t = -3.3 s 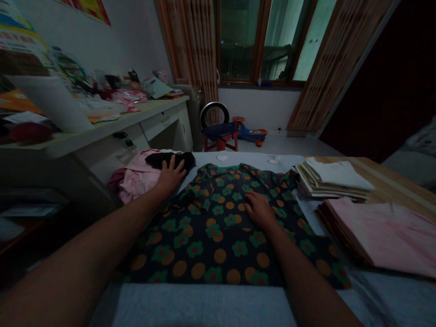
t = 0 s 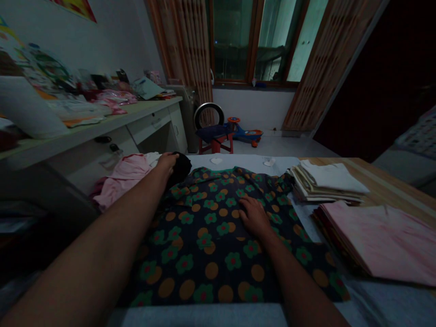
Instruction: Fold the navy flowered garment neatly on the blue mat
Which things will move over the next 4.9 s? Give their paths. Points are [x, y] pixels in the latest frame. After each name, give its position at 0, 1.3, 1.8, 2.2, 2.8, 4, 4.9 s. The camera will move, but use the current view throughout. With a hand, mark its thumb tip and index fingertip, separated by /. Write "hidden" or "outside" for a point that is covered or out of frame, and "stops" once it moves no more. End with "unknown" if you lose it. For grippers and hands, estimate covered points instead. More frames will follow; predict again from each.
right hand: [241, 210]/[238, 202] [241, 211]/[238, 202] [241, 211]/[238, 202] [241, 211]/[237, 202] [250, 205]/[254, 196] [281, 182]/[284, 179] [277, 197]/[270, 188]

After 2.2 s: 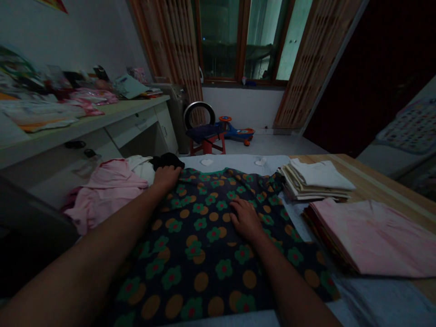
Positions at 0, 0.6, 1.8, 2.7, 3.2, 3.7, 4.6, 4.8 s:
navy flowered garment: [210, 243] [212, 240] [208, 240] [208, 241] [213, 244] [214, 239] [211, 230] [212, 227]
left hand: [180, 174]/[181, 171] [222, 219]/[221, 202] [218, 214]/[215, 198] stops
right hand: [232, 214]/[228, 205] [241, 207]/[245, 197] [271, 182]/[274, 178] [268, 198]/[261, 189] [271, 186]/[270, 182] [270, 177]/[269, 176] [247, 175]/[246, 173] [252, 171]/[250, 169]

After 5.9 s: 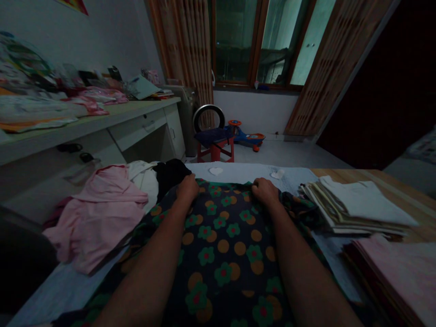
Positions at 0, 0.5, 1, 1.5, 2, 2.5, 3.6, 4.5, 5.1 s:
navy flowered garment: [219, 251] [219, 251] [220, 250] [218, 247] [219, 249] [219, 249] [220, 248] [222, 253] [228, 253]
left hand: [195, 183]/[196, 178] [192, 186]/[197, 183] [192, 187]/[196, 184] [192, 178]/[194, 174] [196, 182]/[196, 177] [223, 192]/[216, 179] [242, 207]/[237, 191] [243, 205]/[237, 191] [278, 205]/[272, 191]
right hand: [255, 187]/[253, 186] [258, 191]/[252, 188] [255, 192]/[250, 191] [260, 179]/[256, 177] [257, 185]/[253, 180] [246, 190]/[247, 181] [244, 189]/[247, 183] [286, 201]/[284, 194] [301, 197]/[294, 190]

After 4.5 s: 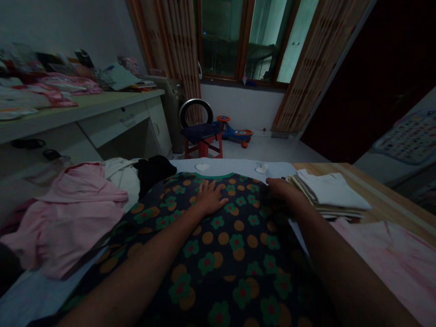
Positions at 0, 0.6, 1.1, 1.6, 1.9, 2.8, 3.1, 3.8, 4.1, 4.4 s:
navy flowered garment: [207, 245] [212, 245] [214, 247] [214, 246] [213, 247] [214, 245] [215, 245] [219, 244] [218, 246] [218, 248]
left hand: [228, 199]/[223, 186] [261, 197]/[256, 184] [261, 196]/[255, 184] [260, 196]/[253, 184] [260, 196]/[255, 183] [262, 199]/[260, 188] [273, 190]/[275, 185] [279, 184]/[277, 182] [266, 181]/[262, 181] [260, 183]/[256, 185]
right hand: [268, 193]/[266, 187] [280, 189]/[275, 183] [295, 176]/[288, 173] [290, 170]/[290, 163] [288, 196]/[284, 195] [301, 215]/[302, 203] [303, 222]/[303, 208] [291, 223]/[292, 228] [289, 221]/[291, 224] [287, 227]/[287, 225]

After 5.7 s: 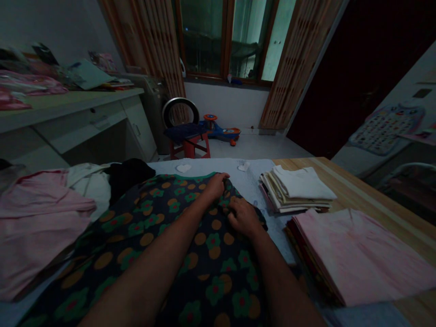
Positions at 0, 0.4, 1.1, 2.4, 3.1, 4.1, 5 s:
left hand: [224, 185]/[231, 179] [224, 188]/[230, 186] [221, 189]/[230, 186] [230, 180]/[233, 175] [229, 180]/[235, 177] [239, 193]/[240, 179] [229, 191]/[233, 186]
right hand: [232, 213]/[228, 211] [251, 201]/[244, 191] [237, 205]/[236, 207] [250, 197]/[252, 185] [273, 183]/[268, 177] [264, 186]/[271, 173] [246, 182]/[242, 180]

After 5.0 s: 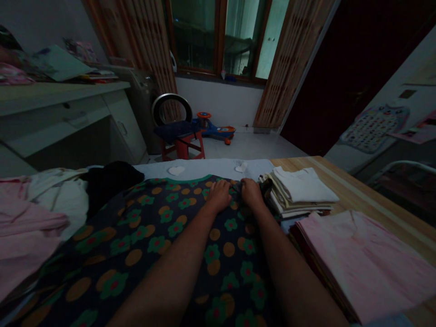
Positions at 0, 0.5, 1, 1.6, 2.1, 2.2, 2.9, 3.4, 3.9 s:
left hand: [227, 195]/[231, 189] [231, 196]/[231, 186] [230, 191]/[228, 183] [224, 189]/[216, 180] [223, 189]/[216, 180] [223, 189]/[216, 180] [230, 193]/[236, 184] [238, 189]/[236, 181] [225, 209]/[223, 195]
right hand: [245, 185]/[240, 183] [242, 179]/[241, 178] [241, 180]/[239, 178] [232, 187]/[236, 180] [232, 198]/[237, 187] [234, 197]/[239, 186] [237, 227]/[237, 211] [236, 226]/[244, 211] [236, 228]/[232, 213]

